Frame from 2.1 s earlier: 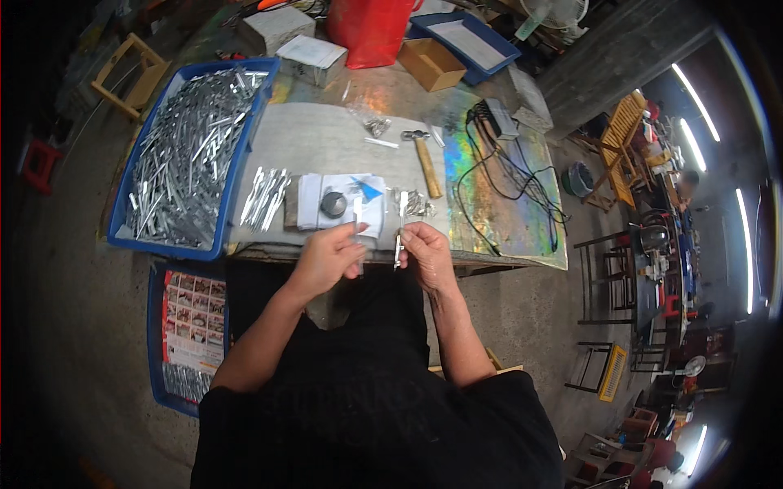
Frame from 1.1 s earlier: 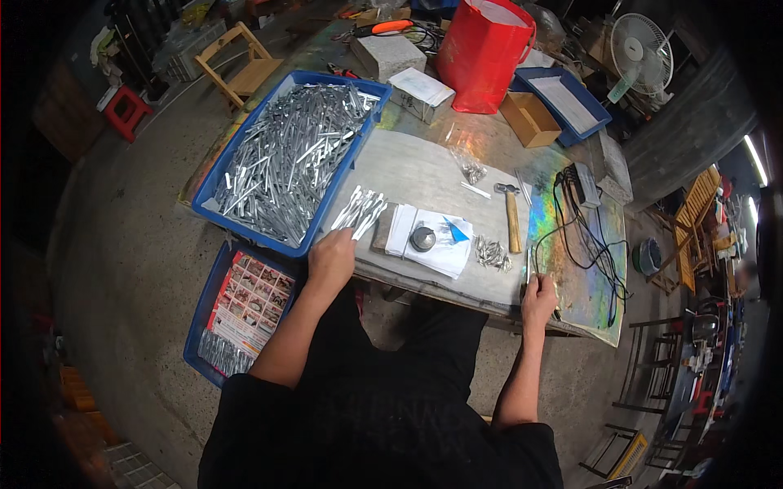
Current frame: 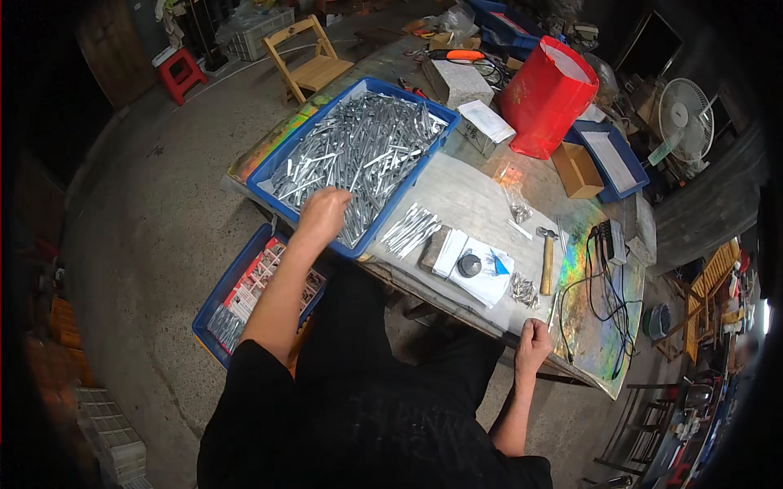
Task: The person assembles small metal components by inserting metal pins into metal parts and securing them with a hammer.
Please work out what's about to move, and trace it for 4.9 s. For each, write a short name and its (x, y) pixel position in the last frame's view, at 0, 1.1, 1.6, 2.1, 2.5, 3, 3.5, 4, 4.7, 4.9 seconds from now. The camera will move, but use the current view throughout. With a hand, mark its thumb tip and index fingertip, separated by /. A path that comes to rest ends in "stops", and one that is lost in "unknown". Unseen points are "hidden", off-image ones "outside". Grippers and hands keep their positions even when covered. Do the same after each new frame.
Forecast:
flat silver metal strip: hidden (382, 247) (444, 310) (436, 291) (436, 297) (436, 299) (439, 303) (441, 305) (457, 301) (466, 305)
small metal pin: hidden hidden hidden hidden hidden hidden hidden hidden (500, 314) (477, 315)
left hand: (342, 202)/(349, 199) (366, 240)/(368, 233) (441, 309)/(444, 301) (447, 304)/(448, 302) (445, 309)/(446, 309) (445, 310)/(445, 310) (446, 313)/(447, 312) (448, 316)/(449, 316) (464, 314)/(466, 313) (470, 318)/(472, 315)
right hand: (530, 321)/(530, 322) (484, 316)/(484, 314) (466, 324)/(458, 327) (516, 310)/(517, 304) (513, 306)/(516, 305) (518, 309)/(521, 311) (517, 308)/(521, 311) (521, 305)/(523, 309) (501, 313)/(499, 321) (481, 316)/(480, 328)

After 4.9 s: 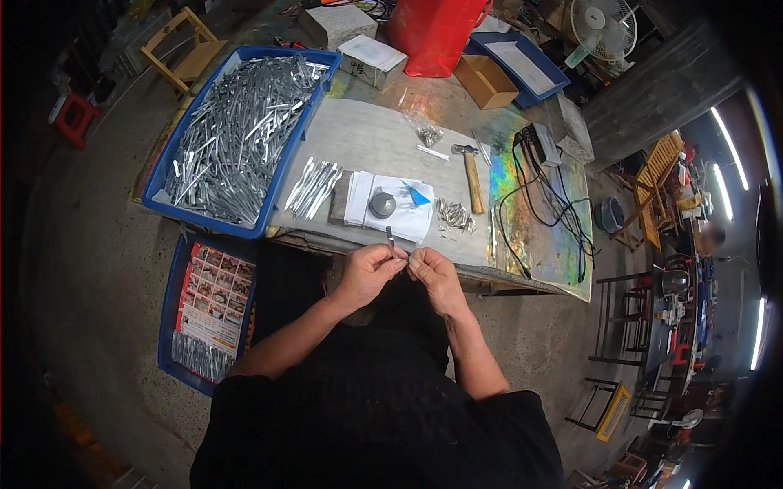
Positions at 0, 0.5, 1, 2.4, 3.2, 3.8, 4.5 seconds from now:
flat silver metal strip: (393, 249) (381, 247) (368, 241) (357, 236) (364, 188) (365, 188) (391, 195)
small metal pin: (407, 257) (396, 259) (392, 262) (384, 255) hidden hidden hidden
left hand: (401, 262)/(404, 258) (391, 260)/(390, 260) (381, 249)/(385, 249) (370, 241)/(373, 238) (378, 198)/(379, 201) (378, 196)/(378, 198) (391, 202)/(388, 202)
right hand: (412, 257)/(416, 270) (399, 258)/(402, 271) (398, 260)/(397, 268) (389, 256)/(387, 265) (401, 264)/(392, 273) (405, 263)/(394, 272) (484, 198)/(478, 205)

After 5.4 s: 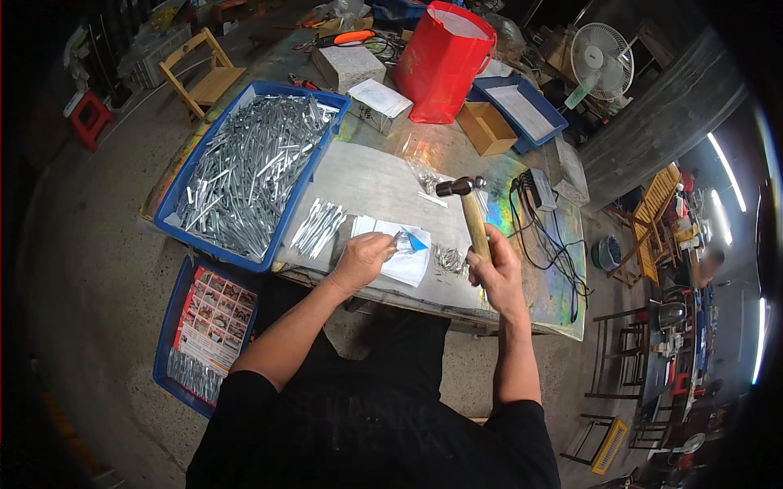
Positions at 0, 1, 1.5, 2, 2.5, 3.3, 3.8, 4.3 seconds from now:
wooden-handled ball-peen hammer: (473, 220) (495, 222) (502, 218) (490, 224) (476, 231) (468, 219) stops
flat silver metal strip: (394, 242) (395, 243) (397, 243) (397, 243) (398, 241) (386, 228) (363, 248) (372, 266)
left hand: (392, 248)/(388, 246) (397, 250)/(394, 246) (395, 249)/(394, 246) (397, 250)/(394, 247) (396, 249)/(394, 246) (390, 240)/(390, 241) (378, 261)/(380, 262) (383, 278)/(385, 279)
right hand: (471, 256)/(476, 227) (513, 279)/(524, 231) (515, 276)/(529, 227) (505, 279)/(516, 230) (487, 267)/(492, 234) (468, 227)/(468, 225) (520, 265)/(520, 262) (482, 278)/(490, 283)

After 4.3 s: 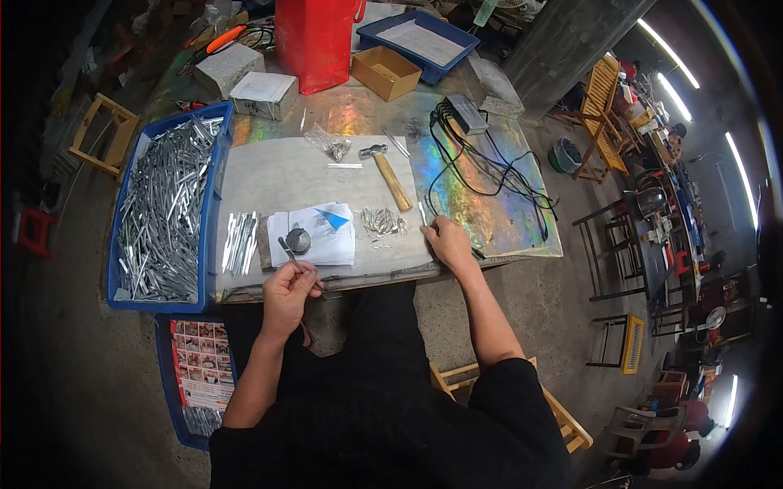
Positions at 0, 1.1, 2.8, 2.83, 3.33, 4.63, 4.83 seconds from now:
flat silver metal strip: (426, 225) (338, 283) (321, 270) (321, 270) hidden (432, 222) (434, 218)
flat silver metal strip: (297, 263) (336, 283) (325, 268) (325, 268) (328, 260) (255, 265) (244, 269)
left hand: (313, 271)/(316, 271) (348, 301)/(349, 278) (337, 279)/(343, 264) (337, 278)/(344, 263) (340, 272)/(345, 254) (270, 285)/(268, 264) (250, 286)/(245, 274)
right hand: (428, 227)/(439, 229) (351, 286)/(346, 286) (334, 265)/(329, 269) (334, 264)/(329, 267) unknown

